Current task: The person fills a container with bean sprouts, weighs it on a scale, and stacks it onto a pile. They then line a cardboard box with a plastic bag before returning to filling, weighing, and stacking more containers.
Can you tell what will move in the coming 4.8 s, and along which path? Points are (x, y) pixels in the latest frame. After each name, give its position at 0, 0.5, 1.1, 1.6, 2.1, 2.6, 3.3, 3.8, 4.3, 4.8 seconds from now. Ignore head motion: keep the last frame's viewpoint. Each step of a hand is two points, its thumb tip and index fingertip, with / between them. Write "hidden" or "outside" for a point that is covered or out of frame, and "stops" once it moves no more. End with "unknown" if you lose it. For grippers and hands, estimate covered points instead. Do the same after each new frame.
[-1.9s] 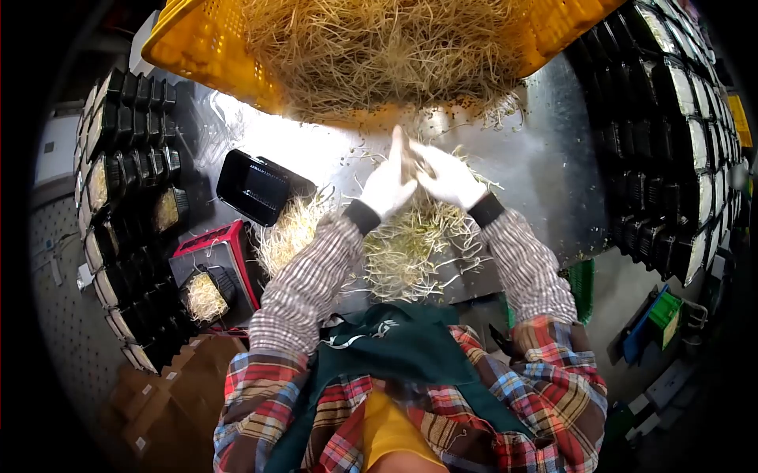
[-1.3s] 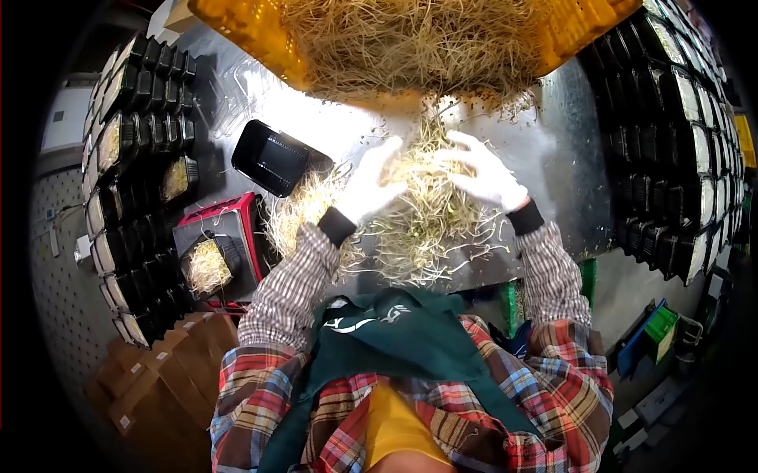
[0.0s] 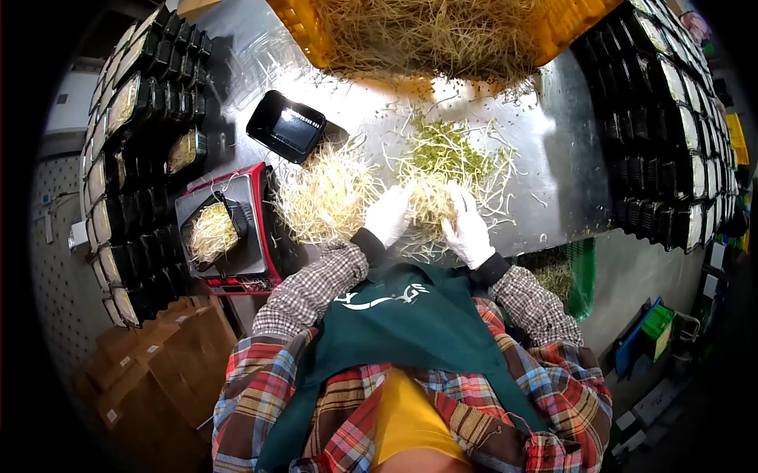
handful of bean sprouts: (429, 203) (426, 212) (355, 208) hidden hidden hidden hidden hidden hidden hidden
green sprout scraps: (450, 151) (450, 151) (450, 151) (450, 151) (472, 141) (476, 136) (462, 142) (465, 152) stops
left hand: (404, 217)/(410, 182) (408, 228)/(386, 187) (347, 218)/(338, 185) (376, 189)/(378, 175) (436, 180)/(435, 142) (464, 142)/(467, 128) (446, 159)/(447, 125) (440, 185)/(446, 142) (421, 210)/(426, 162) (382, 200)/(387, 177)
right hand: (449, 221)/(454, 184) (439, 241)/(464, 192) (373, 236)/(369, 190) (418, 213)/(411, 201) (477, 190)/(498, 158) (470, 154)/(475, 116) (467, 166)/(470, 124) (478, 186)/(485, 146) (484, 230)/(509, 180) (405, 215)/(408, 180)

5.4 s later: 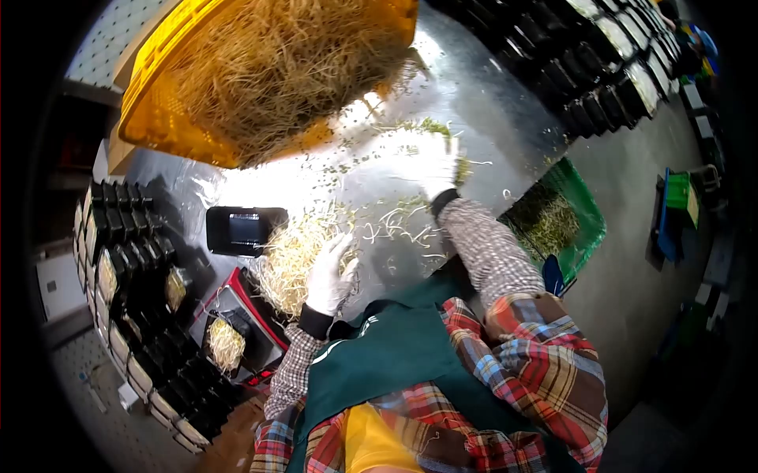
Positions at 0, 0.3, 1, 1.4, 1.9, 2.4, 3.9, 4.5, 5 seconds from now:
pile of pale bean sprouts: (298, 258) (298, 258) (314, 260) (315, 262) (354, 229) (373, 193) (361, 200) (360, 201) (364, 194)
green sprout scraps: (438, 144) (559, 223) (547, 221) (547, 221) hidden hidden hidden hidden hidden
left hand: (356, 264)/(351, 239) (347, 281)/(343, 261) (284, 291)/(258, 282) (270, 281)/(257, 284) (311, 239)/(296, 236) (338, 215)/(334, 206) (329, 212)/(329, 201) (328, 204)/(333, 198) (322, 204)/(339, 194)
right hand: (421, 156)/(421, 140) (522, 191)/(525, 180) (527, 184)/(530, 180) (333, 162)/(331, 156) (476, 169)/(481, 153) (359, 192)/(355, 165) (352, 200)/(347, 180) (334, 205)/(335, 186) (326, 203)/(323, 177)

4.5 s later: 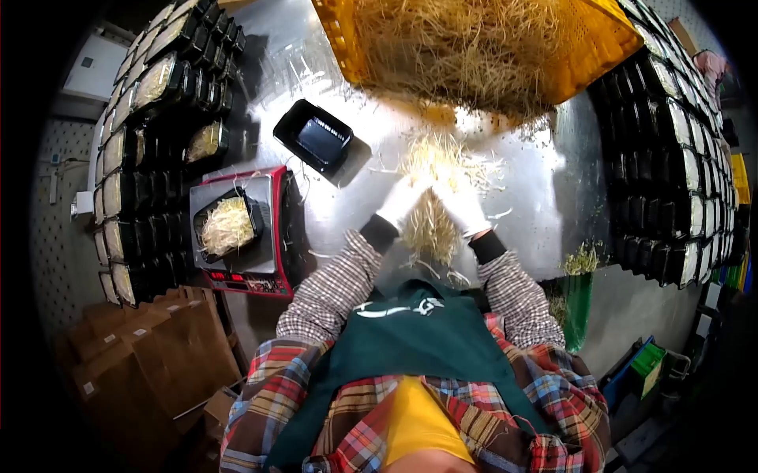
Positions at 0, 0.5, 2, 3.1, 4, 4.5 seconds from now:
pile of pale bean sprouts: (434, 192) (444, 190) (461, 188) (441, 197) (480, 172) (407, 179)
left hand: (424, 177)/(426, 175) (424, 175)/(438, 177) (439, 169)/(439, 166) (426, 192)/(446, 169) (412, 199)/(424, 171) (347, 193)/(343, 189)
right hand: (433, 183)/(440, 168) (435, 178)/(441, 154) (478, 200)/(484, 167) (447, 228)/(456, 182) (504, 181)/(509, 155) (414, 209)/(427, 141)

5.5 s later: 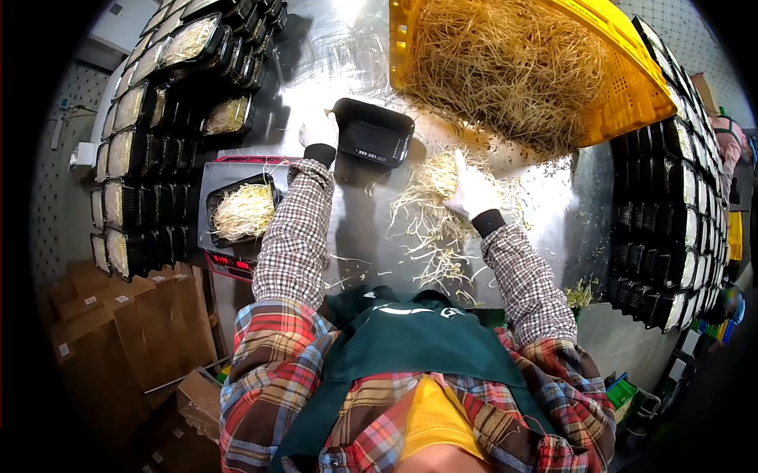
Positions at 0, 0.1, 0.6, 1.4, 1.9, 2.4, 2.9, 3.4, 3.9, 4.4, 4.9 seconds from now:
pile of pale bean sprouts: (441, 180) (450, 174) (542, 179) (402, 219) (413, 223) (425, 217) (419, 220) (412, 216) (408, 220) stops
black plastic container: (372, 132) (367, 128) (434, 139) (403, 214) (407, 222) stops
left hand: (333, 113)/(326, 114) (333, 103)/(324, 105) (390, 120)/(390, 101) (396, 230)/(375, 184) (420, 243)/(408, 191) (413, 226)/(415, 195) (394, 234)/(397, 200) (411, 236)/(390, 190) (405, 240)/(385, 193) (413, 231)/(406, 191) (417, 236)/(414, 199)
right hand: (443, 203)/(462, 153) (454, 196)/(473, 149) (552, 204)/(534, 155) (402, 217)/(386, 203) (429, 226)/(416, 186) (456, 212)/(457, 212) (473, 211)/(468, 206) (422, 220)/(434, 178) (418, 217)/(427, 188) (415, 219)/(410, 207) (425, 221)/(420, 205)

